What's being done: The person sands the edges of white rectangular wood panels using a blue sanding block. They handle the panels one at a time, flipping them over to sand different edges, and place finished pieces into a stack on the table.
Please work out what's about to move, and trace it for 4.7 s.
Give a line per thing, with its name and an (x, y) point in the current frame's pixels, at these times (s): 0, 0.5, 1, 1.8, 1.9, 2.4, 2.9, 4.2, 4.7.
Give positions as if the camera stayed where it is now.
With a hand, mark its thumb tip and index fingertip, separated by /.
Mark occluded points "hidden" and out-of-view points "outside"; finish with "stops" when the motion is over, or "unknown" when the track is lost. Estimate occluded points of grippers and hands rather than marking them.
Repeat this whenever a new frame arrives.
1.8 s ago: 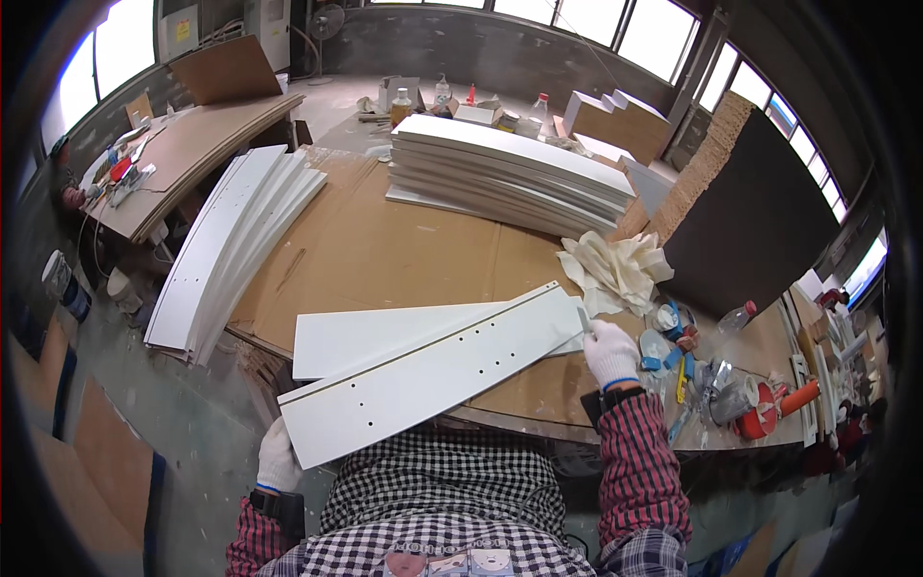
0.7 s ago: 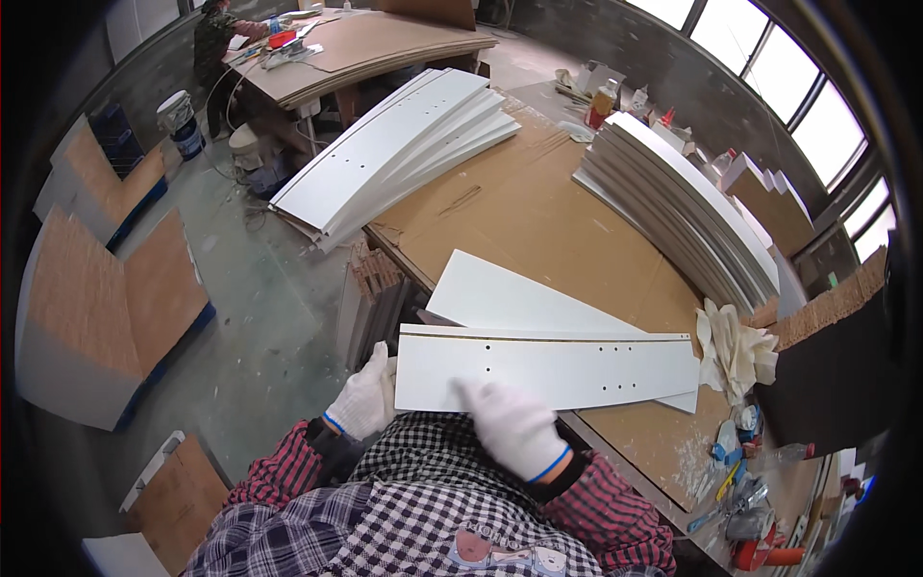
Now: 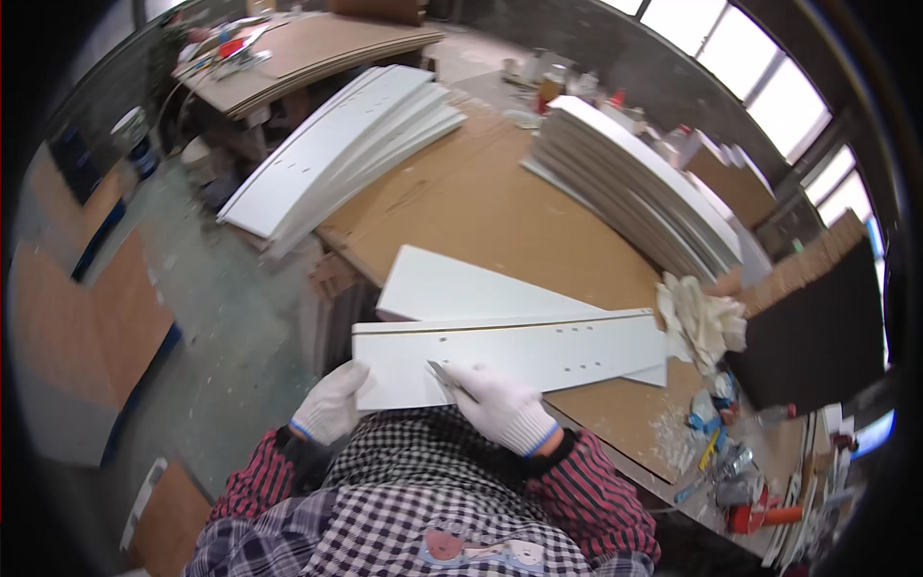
white drilled wood panel: (519, 358) (517, 360) (521, 353) (343, 169) (303, 153) (311, 147) (303, 150) stops
white drilled wood panel: (483, 296) (483, 296) (483, 296) (483, 296) (483, 296) (483, 296) (483, 296) (525, 317) (536, 332)
thin metal scraper blade: (441, 375) (580, 364) (663, 351) (637, 398) (633, 395) (635, 400) (639, 401) (371, 312) (459, 328)
left hand: (360, 364)/(382, 358) (364, 372)/(377, 363) (364, 365)/(381, 361) (209, 283)/(227, 268) (198, 267)/(213, 252) (241, 231)/(257, 257) (243, 225)/(255, 257) (368, 330)/(381, 328) (373, 313)/(380, 327)
right hand: (458, 394)/(445, 370) (650, 327)/(650, 329) (661, 356)/(663, 355) (646, 397)/(650, 379) (642, 395)/(648, 378) (644, 397)/(648, 379) (645, 400)/(650, 380) (408, 336)/(403, 324) (476, 342)/(471, 329)

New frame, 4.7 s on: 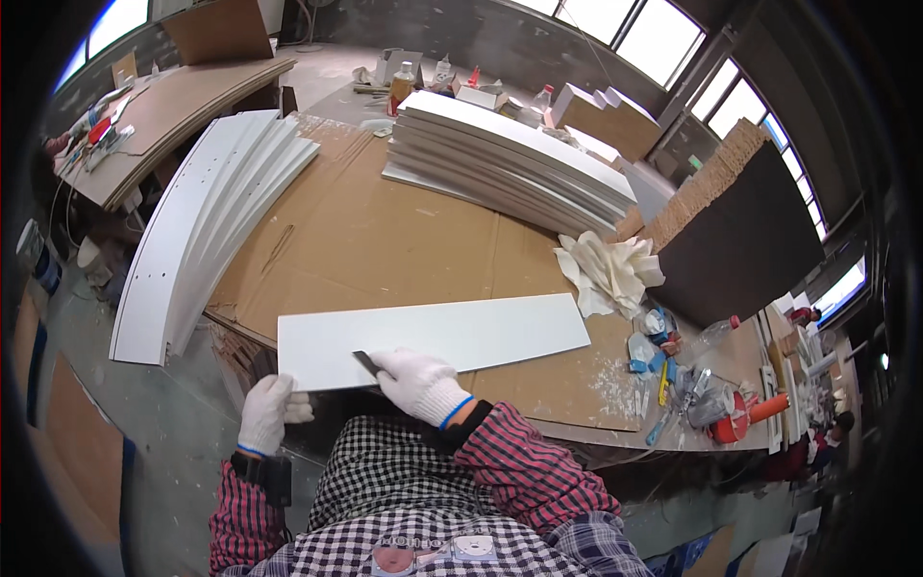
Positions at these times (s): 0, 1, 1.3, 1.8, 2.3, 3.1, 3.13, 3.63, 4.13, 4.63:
white drilled wood panel: (444, 340) (440, 367) (459, 345) (359, 373) (292, 415) (274, 425) (274, 426) (311, 404) (311, 403) (333, 390)
thin metal scraper blade: (368, 362) (593, 368) stops
cream wiping cloth: (609, 271) (610, 267) (611, 264) (473, 273) (257, 423) (273, 491) (275, 494) (335, 475) (353, 460) (351, 459)
left hand: (282, 376)/(294, 385) (246, 439)/(225, 406) (243, 451)/(230, 424) (253, 428)/(267, 417) (230, 435)/(259, 410) (218, 431)/(275, 405) (218, 431)/(275, 404) (268, 425)/(288, 405) (288, 437)/(294, 413) (323, 466)/(296, 430)
right hand: (385, 373)/(377, 361) (605, 298)/(613, 281) (620, 266)/(629, 258) (498, 280)/(507, 263) (324, 477)/(296, 452) (332, 501)/(321, 502) (335, 513)/(325, 514) (339, 477)/(312, 450) (361, 485)/(356, 477) (360, 480)/(355, 472)

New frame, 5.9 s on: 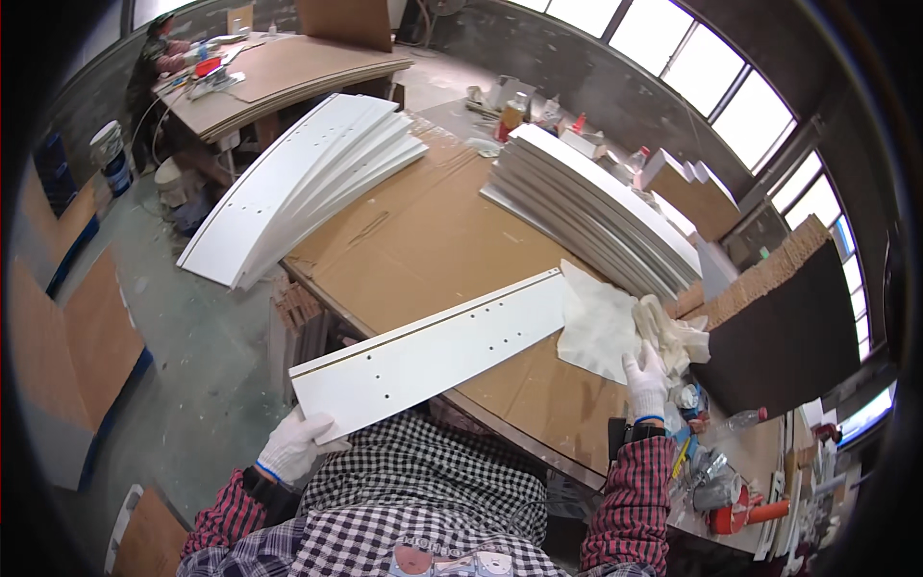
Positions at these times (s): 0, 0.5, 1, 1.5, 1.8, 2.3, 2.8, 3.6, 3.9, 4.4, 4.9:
white drilled wood panel: (440, 356) (490, 356) (499, 353) (487, 346) (493, 340) (490, 337) (488, 334) (495, 344) (498, 346) (490, 348) (501, 355)
blue sanding block: (675, 427) (675, 427) (668, 430) (662, 418) (670, 413) (709, 381) (705, 379) (686, 409) (686, 413) (696, 419) (693, 411)
left hand: (327, 416)/(331, 398) (312, 409)/(320, 403) (314, 413)/(320, 404) (321, 418)/(327, 405) (310, 419)/(316, 408) (301, 416)/(304, 407) (299, 416)/(301, 409) (307, 417)/(309, 404) (311, 415)/(313, 401) (310, 416)/(313, 405) (320, 411)/(323, 400)
right hand: (627, 355)/(646, 343) (684, 438)/(686, 436) (656, 431)/(665, 435) (646, 422)/(657, 416) (650, 427)/(654, 419) (694, 393)/(700, 391) (690, 392)/(697, 391) (670, 418)/(675, 423) (672, 419)/(675, 424) (702, 424)/(698, 426) (693, 413)/(683, 413)

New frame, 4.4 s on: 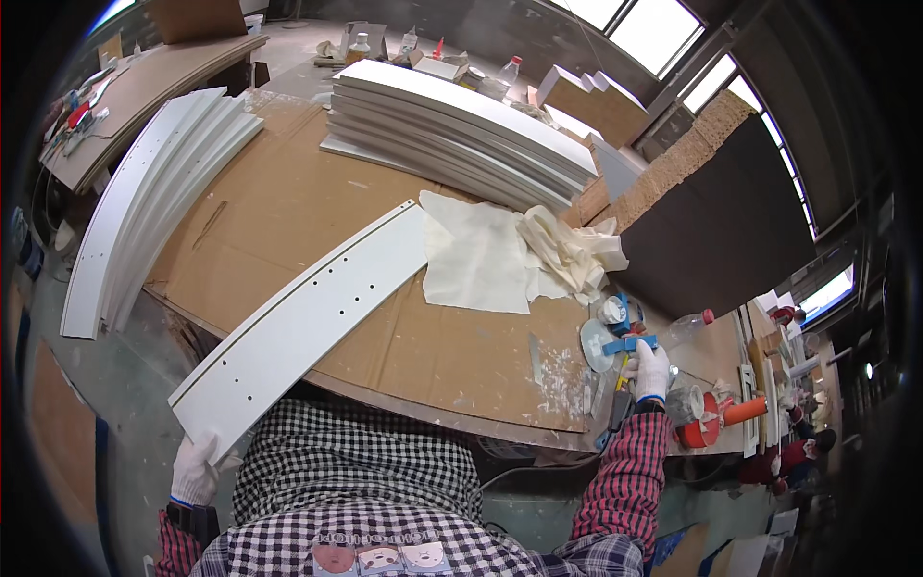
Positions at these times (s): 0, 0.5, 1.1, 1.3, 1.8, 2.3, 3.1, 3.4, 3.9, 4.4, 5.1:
white drilled wood panel: (303, 323) (306, 328) (245, 359) (253, 344) (268, 338) (262, 342) (230, 356) (261, 342) (226, 365) stops
blue sanding block: (623, 345) (620, 331) (358, 341) (187, 395) (173, 400) (174, 403) (204, 362) (212, 360) (218, 354) (276, 325) (325, 339)
left hand: (207, 432)/(213, 419) (211, 426)/(218, 412) (227, 429)/(237, 413) (237, 426)/(242, 411) (254, 433)/(259, 415) (249, 433)/(258, 416) (183, 386)/(193, 374) (208, 378)/(209, 368) (196, 421)/(184, 381) (159, 431)/(186, 459) (220, 457)/(222, 430)
right hand: (642, 340)/(639, 344) (630, 329)/(619, 331) (366, 342)/(362, 322) (196, 403)/(186, 386) (183, 399)/(169, 387) (184, 404)/(173, 392) (208, 363)/(210, 351) (215, 358)/(217, 348) (220, 349)/(223, 342) (288, 323)/(285, 314) (338, 333)/(331, 324)

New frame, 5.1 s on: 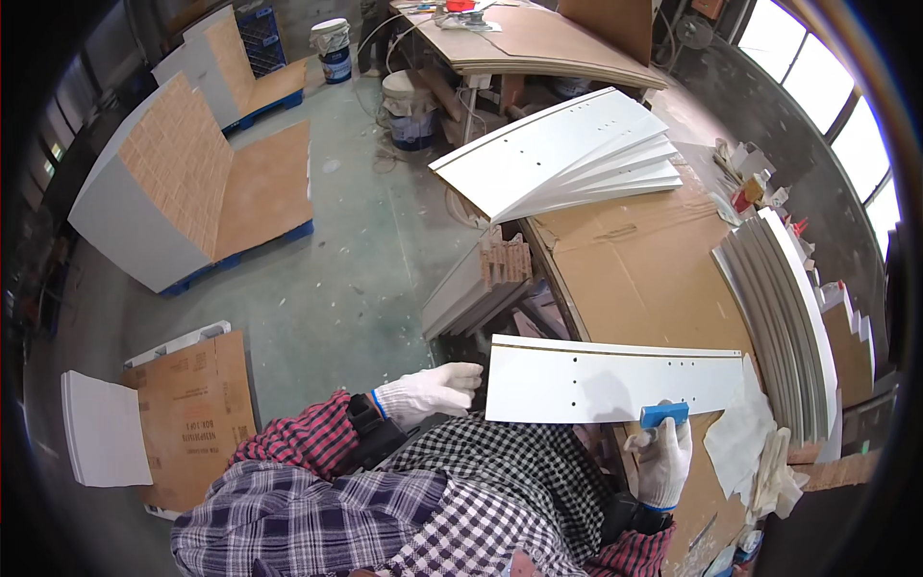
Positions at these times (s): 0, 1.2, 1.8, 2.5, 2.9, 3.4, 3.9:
white drilled wood panel: (623, 384) (599, 388) (593, 385) (584, 380) (581, 378) (590, 382) (590, 380)
cream wiping cloth: (738, 436) (738, 436) (738, 436) (738, 436) (738, 436) (738, 436) (747, 419)
blue sanding block: (663, 414) (691, 465) (694, 480) (720, 576) (726, 569) (741, 555) (723, 560)
left hand: (473, 398)/(477, 373) (407, 363)/(423, 357) (403, 348)/(416, 350) (392, 335)/(401, 341) (388, 335)/(396, 339) (393, 347)/(407, 351) (396, 348)/(411, 353)
right hand: (673, 418)/(665, 404) (697, 470)/(690, 456) (698, 484)/(695, 473) outside (729, 567)/(735, 568) (732, 555)/(749, 558) (722, 433)/(739, 427)

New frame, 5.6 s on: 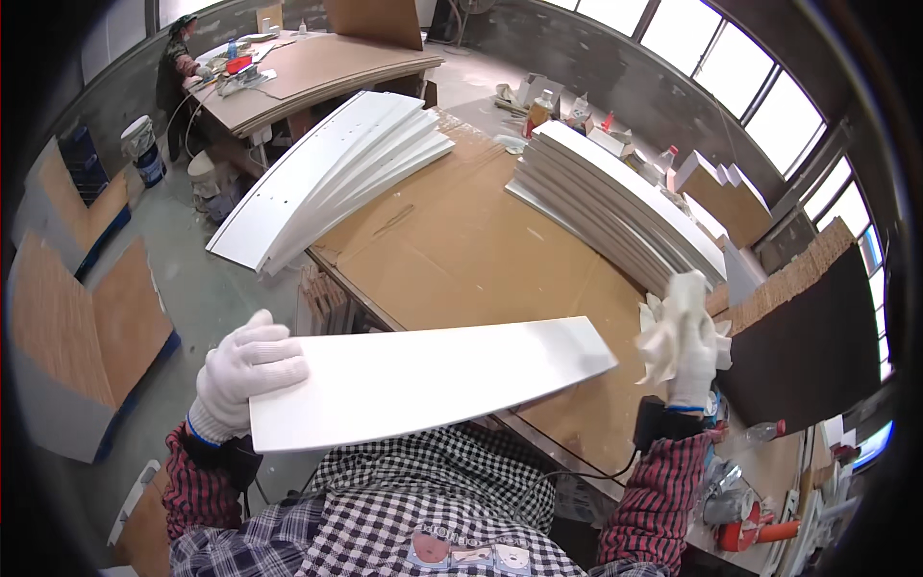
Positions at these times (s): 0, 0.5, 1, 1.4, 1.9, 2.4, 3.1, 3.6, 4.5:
white drilled wood panel: (440, 379) (427, 394) (437, 394) (446, 396) (465, 376) (466, 364) (444, 347) (414, 335) (417, 327)
cream wiping cloth: (678, 329) (548, 320) (354, 503) (608, 403) (530, 322) (626, 328) (637, 342) stops
left hand: (301, 406)/(307, 370) (290, 383)/(287, 352) (294, 383)/(292, 345) (307, 418)/(300, 392) (305, 398)/(288, 372) (293, 367)/(281, 337) (266, 280)/(259, 245) (242, 285)/(238, 250) (218, 230)/(247, 233)
right hand: (687, 311)/(681, 299) (546, 342)/(547, 321) (391, 502)/(365, 491) (616, 400)/(604, 387) (535, 350)/(533, 328) (622, 340)/(620, 340) (663, 427)/(662, 427) (685, 455)/(682, 454) (671, 441)/(688, 448)

